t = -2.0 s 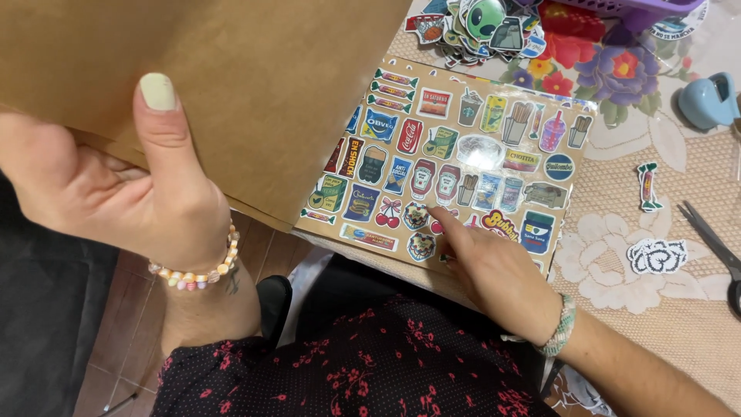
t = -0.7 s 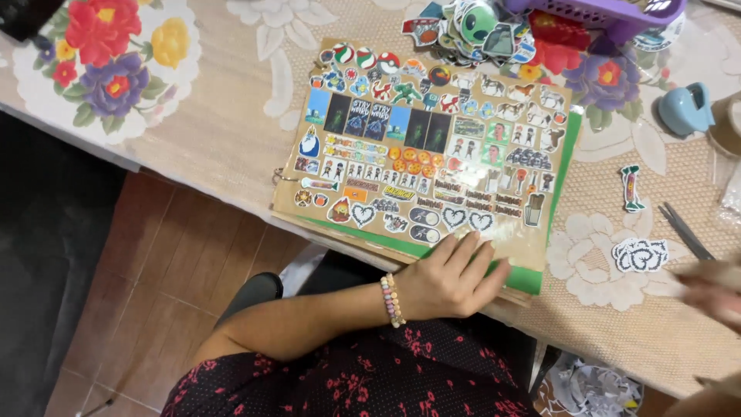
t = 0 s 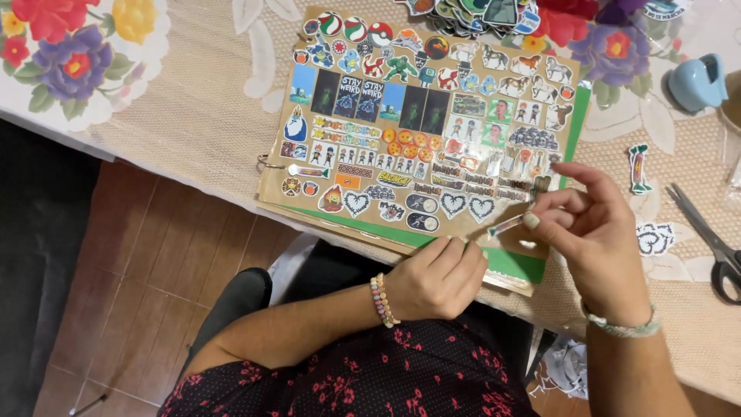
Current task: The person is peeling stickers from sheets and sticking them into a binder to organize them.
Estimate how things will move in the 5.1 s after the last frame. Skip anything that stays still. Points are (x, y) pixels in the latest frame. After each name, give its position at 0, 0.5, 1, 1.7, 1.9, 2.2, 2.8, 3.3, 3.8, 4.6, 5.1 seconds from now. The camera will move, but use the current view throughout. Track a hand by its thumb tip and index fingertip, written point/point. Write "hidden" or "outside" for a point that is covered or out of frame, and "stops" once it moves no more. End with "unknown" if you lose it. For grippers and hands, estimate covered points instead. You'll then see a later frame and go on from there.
ring-bound kraft sticker binder: (419, 145) (423, 147) (426, 133) (418, 138) (417, 143) (402, 144) (411, 136) (413, 137) (406, 138) stops
green-ended candy roll sticker: (507, 225) (519, 218) (472, 236) (299, 212) (286, 197) (293, 205) (298, 198) (297, 198) (299, 228) (282, 197) (292, 199)
left hand: (487, 262)/(482, 256) (407, 234)/(400, 236) (423, 242)/(423, 234) (402, 262)/(413, 253) (394, 267)/(396, 266) (314, 248)/(306, 242) (302, 218)/(281, 194) (295, 215)/(279, 193) (288, 236)/(291, 232) (255, 188)/(253, 171) (278, 193)/(277, 190)
right hand: (531, 220)/(552, 170) (539, 220)/(577, 182) (489, 239)/(516, 211) (322, 221)/(322, 190) (305, 206)/(305, 166) (309, 213)/(321, 169) (316, 205)/(323, 166) (318, 204)/(324, 167) (309, 255)/(320, 230) (307, 196)/(315, 159) (311, 197)/(322, 165)

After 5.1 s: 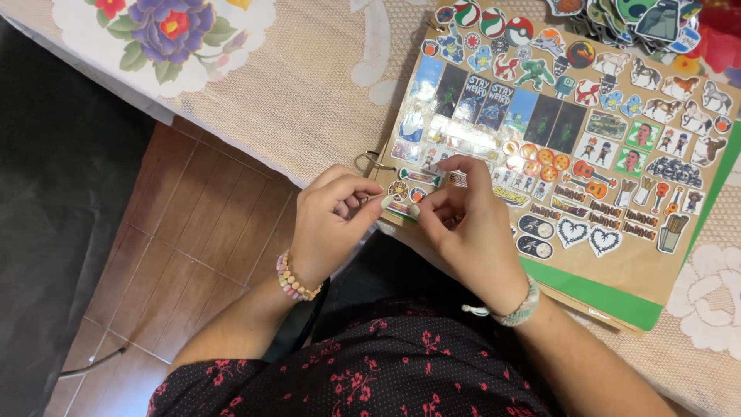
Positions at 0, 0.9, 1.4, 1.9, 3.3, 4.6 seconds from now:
ring-bound kraft sticker binder: (553, 160) (553, 160) (560, 162) (532, 159) (551, 147) (571, 163)
left hand: (382, 197)/(382, 194) (387, 200)/(382, 198) (411, 244)/(390, 199) (481, 272)/(485, 185) (433, 84)/(453, 5) (473, 135)/(529, 69)
right hand: (420, 207)/(440, 174) (417, 223)/(405, 204) (416, 246)/(411, 209) (585, 302)/(621, 255) (593, 303)/(596, 285) (739, 209)/(721, 176)

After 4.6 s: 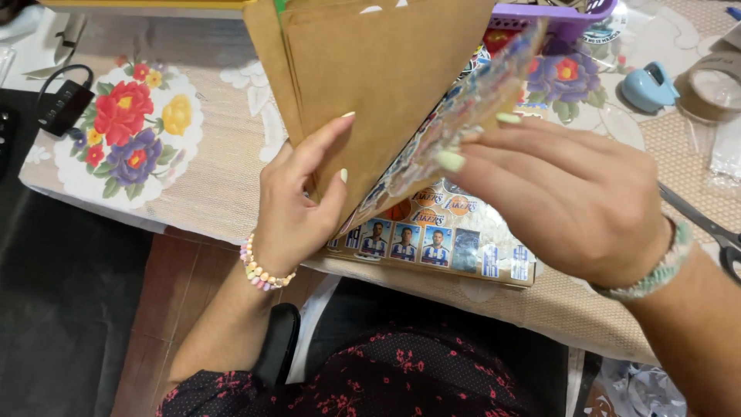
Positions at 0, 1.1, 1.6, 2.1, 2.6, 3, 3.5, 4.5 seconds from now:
ring-bound kraft sticker binder: (405, 180) (415, 175) (415, 173) (415, 174) (414, 174) (413, 175) (415, 179) (363, 166)
left hand: (336, 177)/(346, 121) (456, 274)/(429, 234) (448, 261)/(419, 219) (466, 258)/(462, 224) (461, 252)/(461, 207) (443, 224)/(459, 208) (413, 185)/(444, 172) (130, 136)/(124, 114)
right hand: (473, 182)/(451, 162) (558, 235)/(563, 182) (557, 240)/(556, 194) (540, 251)/(554, 195) (532, 247)/(548, 194) (540, 243)/(564, 198) (499, 137)/(610, 19) (382, 144)/(399, 80)

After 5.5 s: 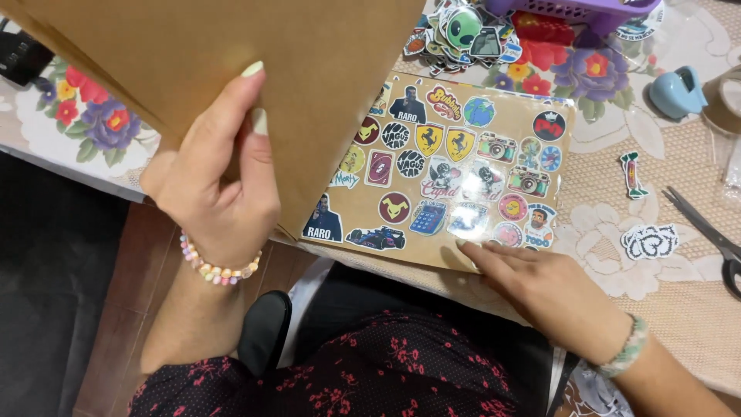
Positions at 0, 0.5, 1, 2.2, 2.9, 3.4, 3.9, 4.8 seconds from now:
ring-bound kraft sticker binder: (434, 168) (428, 185) (423, 164) (438, 167) (435, 165) (436, 164) (434, 165) (433, 173)
left hand: (250, 111)/(251, 82) (227, 96)/(219, 55) (222, 94)/(219, 53) (480, 254)/(472, 178) (474, 237)/(473, 151) (473, 220)/(509, 205) (493, 236)/(505, 196) (452, 190)/(506, 194)
right hand: (507, 283)/(466, 244) (413, 126)/(373, 125) (308, 135)/(240, 119) (467, 215)/(548, 136) (520, 231)/(581, 184) (541, 239)/(587, 202) (532, 235)/(576, 208) (541, 116)/outside

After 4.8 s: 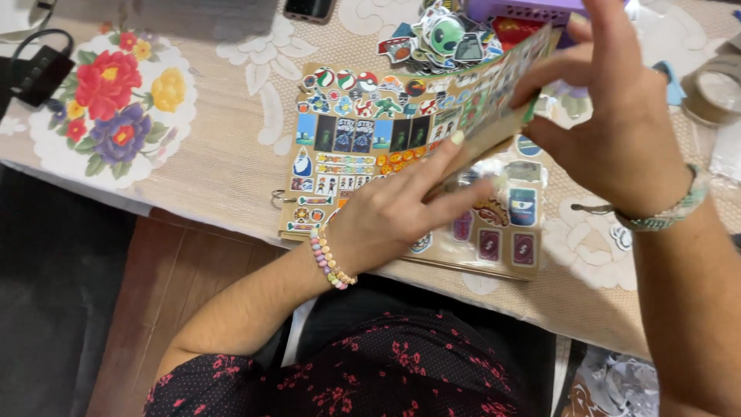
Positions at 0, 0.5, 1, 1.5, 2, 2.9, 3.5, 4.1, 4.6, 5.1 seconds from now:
ring-bound kraft sticker binder: (415, 168) (409, 169) (383, 171) (391, 167) (400, 164) (419, 169) (422, 159) (419, 152) stops
small candy roll sticker: hidden (306, 221) (299, 221) hidden hidden (529, 120) (510, 111) (517, 109) (581, 181) (580, 184)
left hand: (436, 185)/(483, 184) (186, 110)/(175, 70) (95, 112)/(69, 74) (89, 108)/(55, 72) (95, 108)/(60, 71) (177, 105)/(173, 70) (177, 129)/(157, 97) stops
right hand: (515, 110)/outside (384, 199)/(397, 141) (318, 224)/(286, 198) (307, 223)/(287, 213) (313, 227)/(285, 218) (546, 103)/(558, 74) (519, 91)/(526, 65) (529, 92)/(536, 57) (572, 202)/(579, 194) (508, 130)/(507, 80)

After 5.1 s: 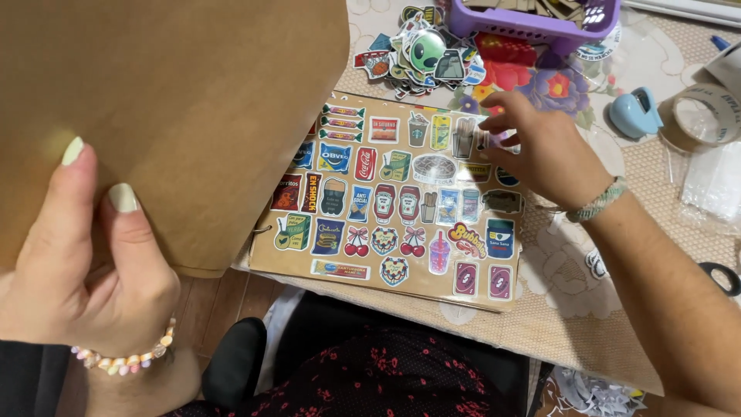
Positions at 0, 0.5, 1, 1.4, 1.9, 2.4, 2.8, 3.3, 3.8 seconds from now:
thin orange stick-shaped sticker: (482, 138) (480, 130) (485, 121) (566, 115) (595, 232) (570, 222) stops
left hand: (111, 185)/(80, 156) (104, 183)/(79, 159) (100, 188)/(77, 161) (97, 186)/(69, 157) (95, 193)/(114, 224) unknown
right hand: (488, 157)/(488, 107) (488, 139)/(483, 112) (501, 109)/(499, 89) (568, 106)/(608, 73) (589, 243)/(603, 241) (582, 212)/(602, 172) (479, 315)/(482, 289) (522, 304)/(500, 276) (496, 266)/(487, 254)

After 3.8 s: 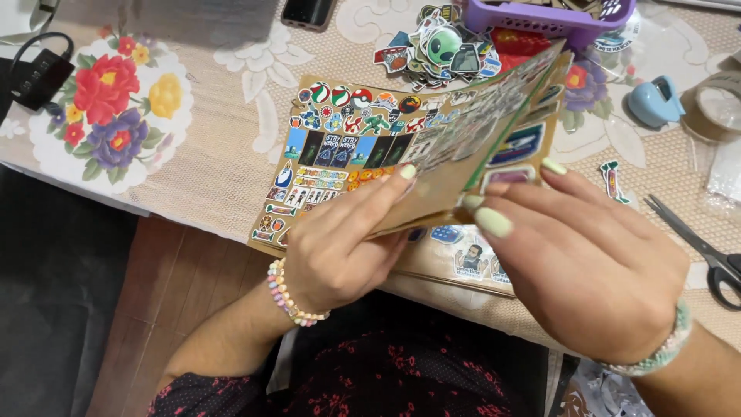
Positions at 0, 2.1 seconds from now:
right hand: (498, 225)/(490, 213) (527, 304)/(513, 278)

